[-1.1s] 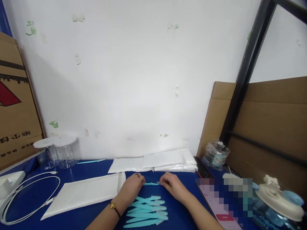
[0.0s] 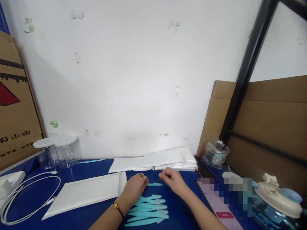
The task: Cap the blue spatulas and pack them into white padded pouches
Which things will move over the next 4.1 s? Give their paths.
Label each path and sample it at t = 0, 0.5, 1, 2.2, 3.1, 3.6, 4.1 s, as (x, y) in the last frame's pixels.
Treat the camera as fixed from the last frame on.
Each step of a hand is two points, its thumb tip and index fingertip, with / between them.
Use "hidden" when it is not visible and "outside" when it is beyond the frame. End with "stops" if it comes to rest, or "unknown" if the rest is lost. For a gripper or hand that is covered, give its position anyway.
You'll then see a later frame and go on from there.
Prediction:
bunch of blue spatulas: (148, 211) (148, 211) (148, 211) (148, 201) (170, 186) (166, 188) (170, 142)
white padded pouch: (86, 194) (86, 194) (86, 194) (86, 194) (86, 194) (86, 195) (135, 198)
right hand: (162, 172)/(164, 179) (206, 135)/(210, 170) (179, 155)/(178, 177) (136, 185)/(132, 176) (165, 177)/(162, 178) (158, 178)/(155, 179) (161, 133)/(155, 137)

